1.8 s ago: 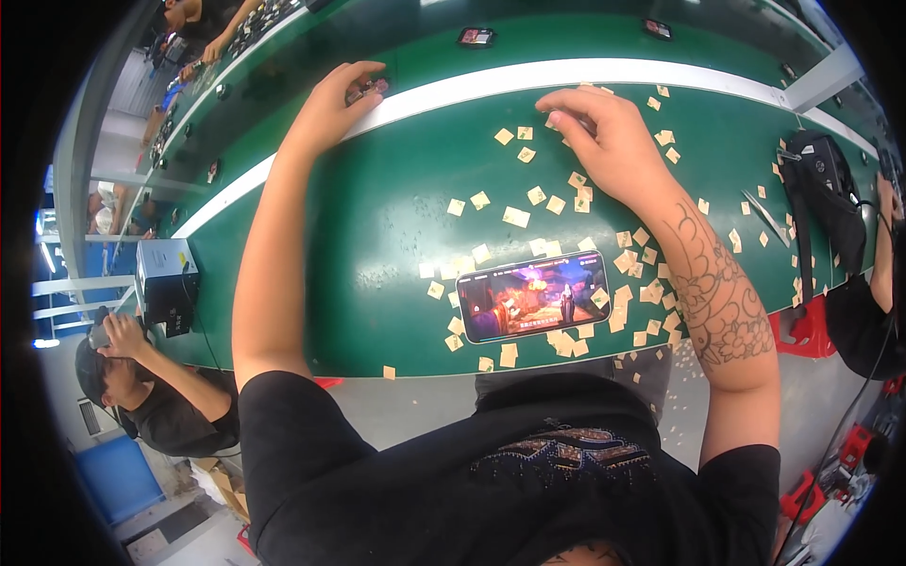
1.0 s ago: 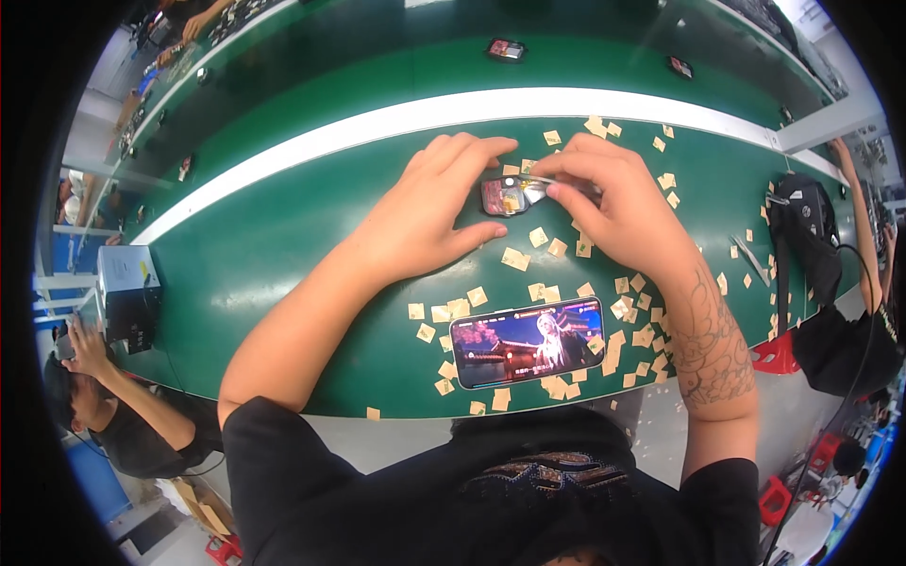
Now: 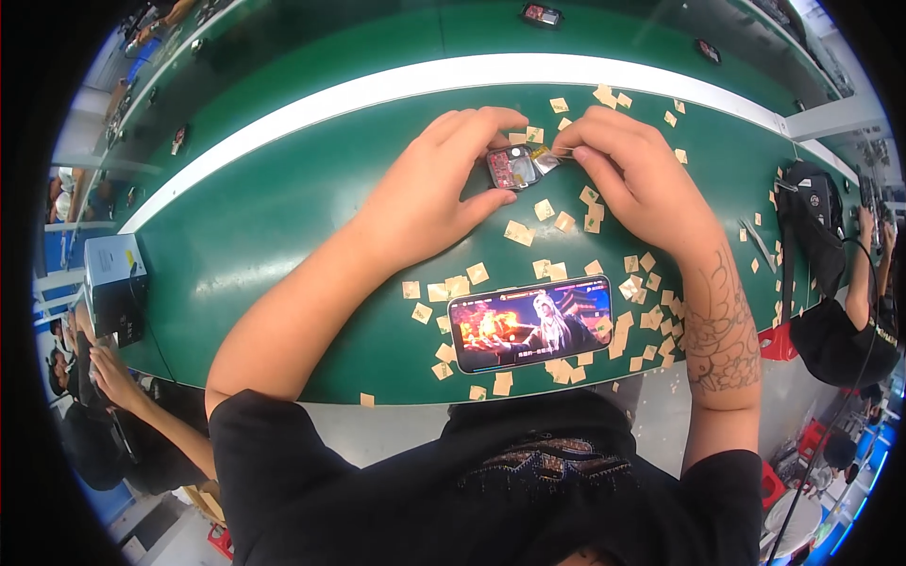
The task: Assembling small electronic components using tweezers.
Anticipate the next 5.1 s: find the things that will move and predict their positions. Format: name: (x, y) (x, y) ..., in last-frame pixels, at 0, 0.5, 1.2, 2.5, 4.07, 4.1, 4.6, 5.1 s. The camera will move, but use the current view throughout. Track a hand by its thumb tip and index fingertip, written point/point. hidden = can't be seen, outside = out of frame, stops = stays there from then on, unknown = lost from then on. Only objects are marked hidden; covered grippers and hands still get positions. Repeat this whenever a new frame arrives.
small black device casing with red circuit board: (512, 167) (512, 171) (516, 176) (526, 176) (409, 17) stops
small black device casing with red circuit board: hidden hidden hidden hidden hidden hidden (283, 71) (495, 158)
metal tweezers: (566, 153) (576, 157) (578, 160) (613, 115) (610, 115) (611, 114) (603, 113) (576, 159)
left hand: (506, 196)/(524, 121) (508, 195)/(523, 126) (504, 202)/(517, 175) (500, 198)/(517, 175) (303, 58)/(292, 33) (287, 68)/(276, 45) (302, 74)/(302, 49) (491, 202)/(512, 138)
right hand: (582, 154)/(566, 147) (553, 171)/(549, 146) (554, 170)/(545, 153) (592, 111)/(590, 109) (586, 106)/(592, 119) (585, 105)/(590, 118) (590, 107)/(576, 103) (558, 157)/(537, 149)

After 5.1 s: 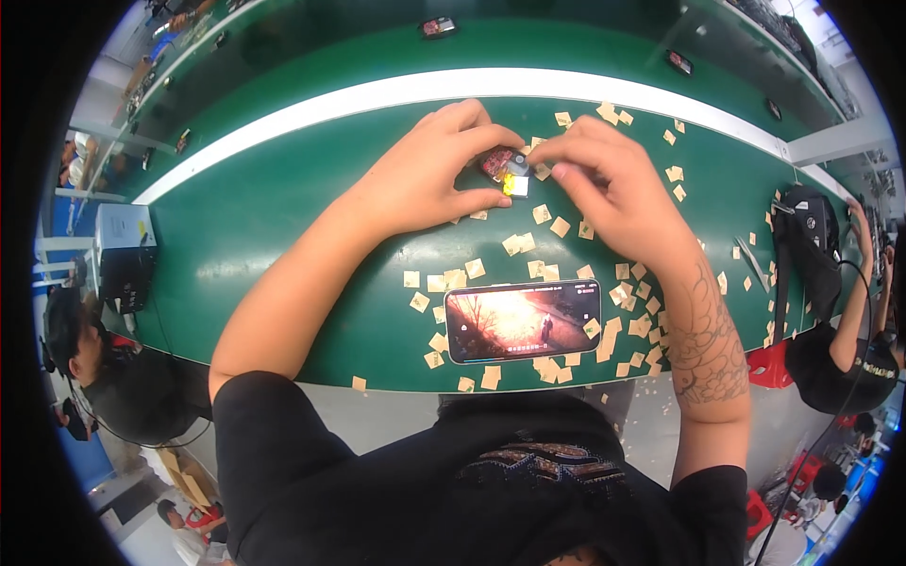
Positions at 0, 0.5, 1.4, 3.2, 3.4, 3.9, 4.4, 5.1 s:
small black device casing with red circuit board: (503, 166) (492, 176) (495, 177) (510, 191) (511, 188) (538, 179) (506, 125) (494, 35)
metal tweezers: (578, 170) (525, 182) (615, 143) (569, 189) (560, 177) (589, 166) (582, 150) (588, 148)
left hand: (496, 206)/(520, 147) (505, 204)/(505, 156) (483, 198)/(515, 147) (504, 213)/(518, 173) (504, 210)/(518, 170) (514, 192)/(526, 150) (481, 128)/(486, 101) (309, 59)/(289, 40)
right hand: (560, 167)/(542, 159) (552, 195)/(535, 181) (594, 145)/(595, 143) (544, 191)/(539, 176) (546, 181)/(539, 175) (539, 180)/(540, 166) (550, 158)/(554, 138) (568, 142)/(571, 148)

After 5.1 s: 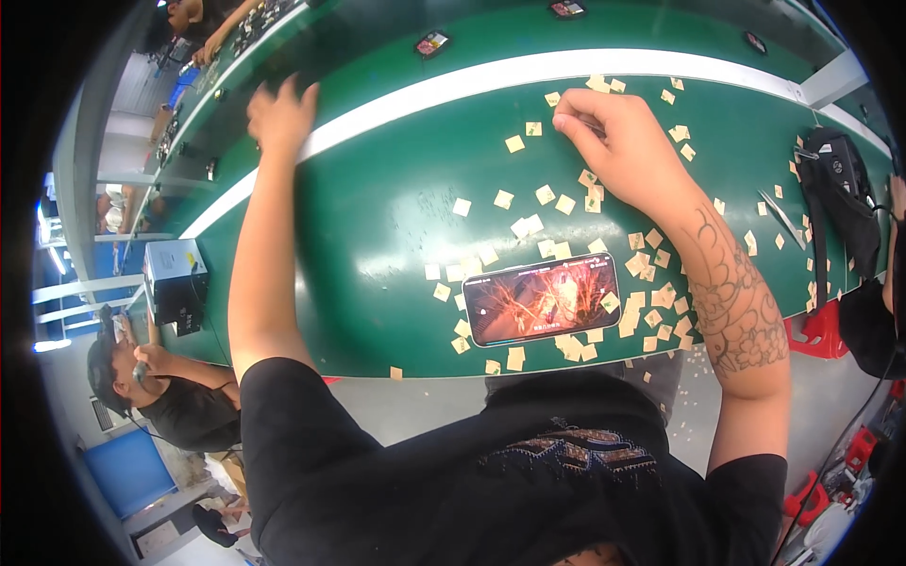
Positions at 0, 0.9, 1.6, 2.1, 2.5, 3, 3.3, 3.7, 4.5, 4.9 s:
small black device casing with red circuit board: hidden (532, 156) (509, 169) (504, 169) (502, 167) (512, 175) stops
metal tweezers: (586, 122) (601, 98) (542, 176) (579, 138) (615, 107) (572, 154) (574, 153) (591, 154) (576, 163) (572, 167)
left hand: (321, 85)/(298, 72) (525, 181)/(558, 148) (511, 199)/(516, 147) (508, 193)/(504, 145) (503, 192)/(510, 143) (512, 199)/(517, 153) (511, 200)/(521, 159) (507, 205)/(525, 177) (515, 203)/(512, 165) (520, 203)/(517, 163)
right hand: (564, 119)/(570, 124) (579, 91)/(569, 86) (558, 177)/(549, 167) (566, 143)/(562, 137) (592, 111)/(600, 112) (539, 165)/(540, 145) (545, 162)/(533, 145) (558, 168)/(548, 156) (546, 180)/(540, 162) (548, 174)/(543, 165)

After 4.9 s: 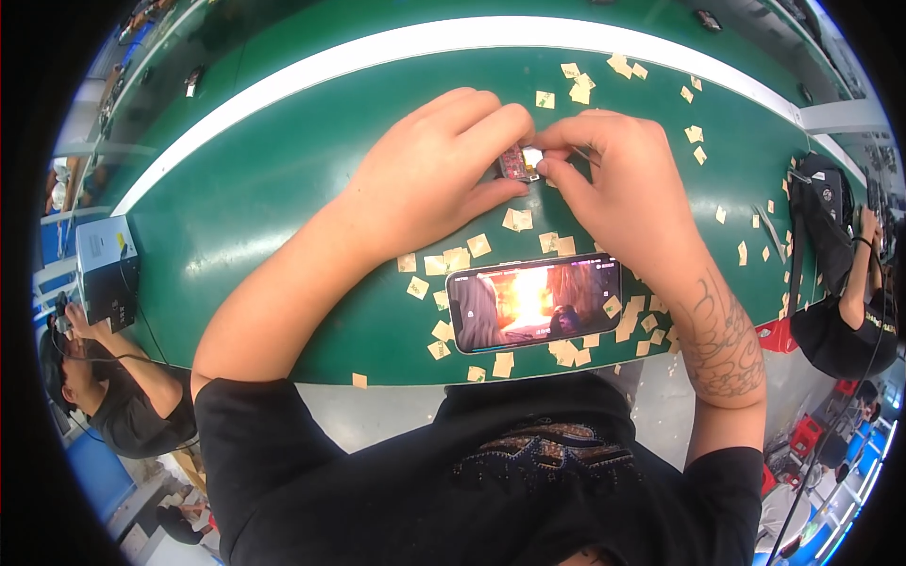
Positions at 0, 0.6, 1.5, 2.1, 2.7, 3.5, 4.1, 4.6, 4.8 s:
small black device casing with red circuit board: (521, 163) (537, 151) outside hidden hidden (619, 3) stops
small black device casing with red circuit board: hidden hidden hidden (230, 51) (225, 34) (514, 152) (514, 155) stops
metal tweezers: (580, 153) (597, 135) (612, 90) (595, 95) (598, 106) (604, 125) (583, 142) (612, 108) (611, 101)
left hand: (510, 186)/(519, 141) (514, 175)/(526, 127) (374, 13)/outside (235, 69)/(229, 46) (238, 42)/(224, 28) (502, 187)/(522, 118) (503, 188)/(500, 128) (496, 188)/(512, 126) (497, 185)/(513, 126)
right hand: (550, 157)/(545, 146) (547, 147)/(545, 123) (596, 82)/(580, 80) (579, 93)/(571, 86) (590, 99)/(576, 92) (591, 124)/(577, 110) (571, 146)/(560, 132) (586, 99)/(589, 101) (583, 98)/(593, 102)

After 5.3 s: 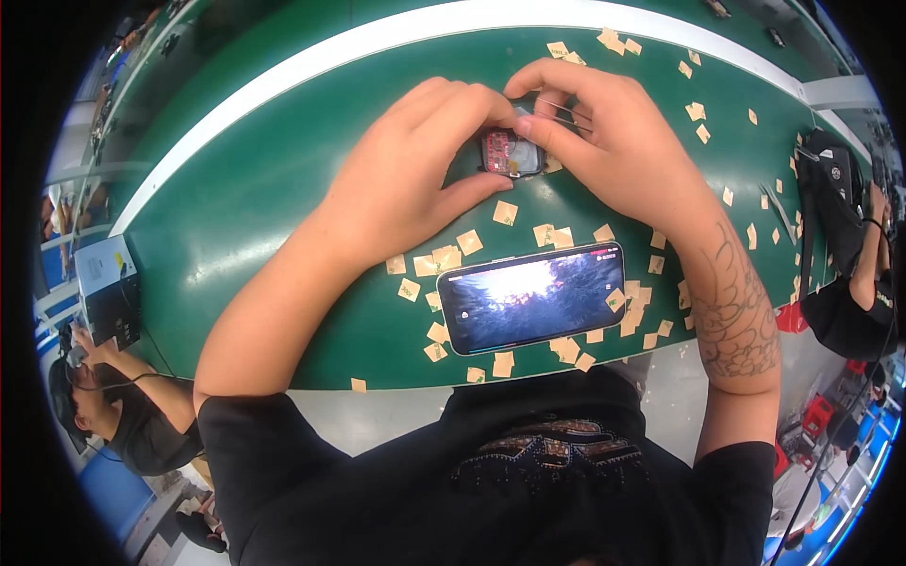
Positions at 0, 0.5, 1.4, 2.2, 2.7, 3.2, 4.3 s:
metal tweezers: (566, 112) (564, 101) (603, 122) (571, 143) (578, 144) (584, 121) (570, 125)
left hand: (495, 180)/(507, 121) (490, 183)/(505, 128) (491, 189)/(509, 160) (496, 188)/(508, 152) (499, 185)/(504, 145) (499, 184)/(502, 140) (503, 158)/(502, 128)
right hand: (523, 126)/(527, 112) (526, 119)/(524, 105) (561, 148)/(546, 128) (547, 154)/(535, 135) (544, 158)/(539, 141) (539, 133)/(538, 116) (532, 144)/(529, 126)

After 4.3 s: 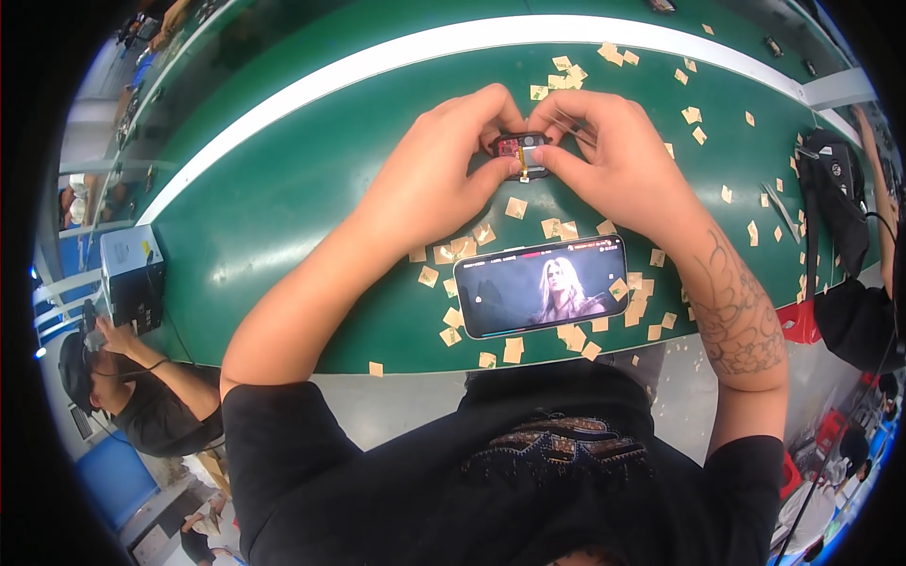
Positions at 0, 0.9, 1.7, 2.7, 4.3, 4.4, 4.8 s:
small black device casing with red circuit board: (521, 154) outside outside outside hidden hidden hidden
metal tweezers: (573, 132) (580, 100) stops
left hand: (515, 162)/(512, 135) (405, 6)/outside (217, 96)/(194, 101) stops
right hand: (540, 149)/(537, 133) (572, 82)/(563, 81) (568, 90)/(563, 89) (566, 95)/(558, 91) (572, 91)/(557, 81) (571, 91)/(555, 82) (566, 92)/(550, 85)

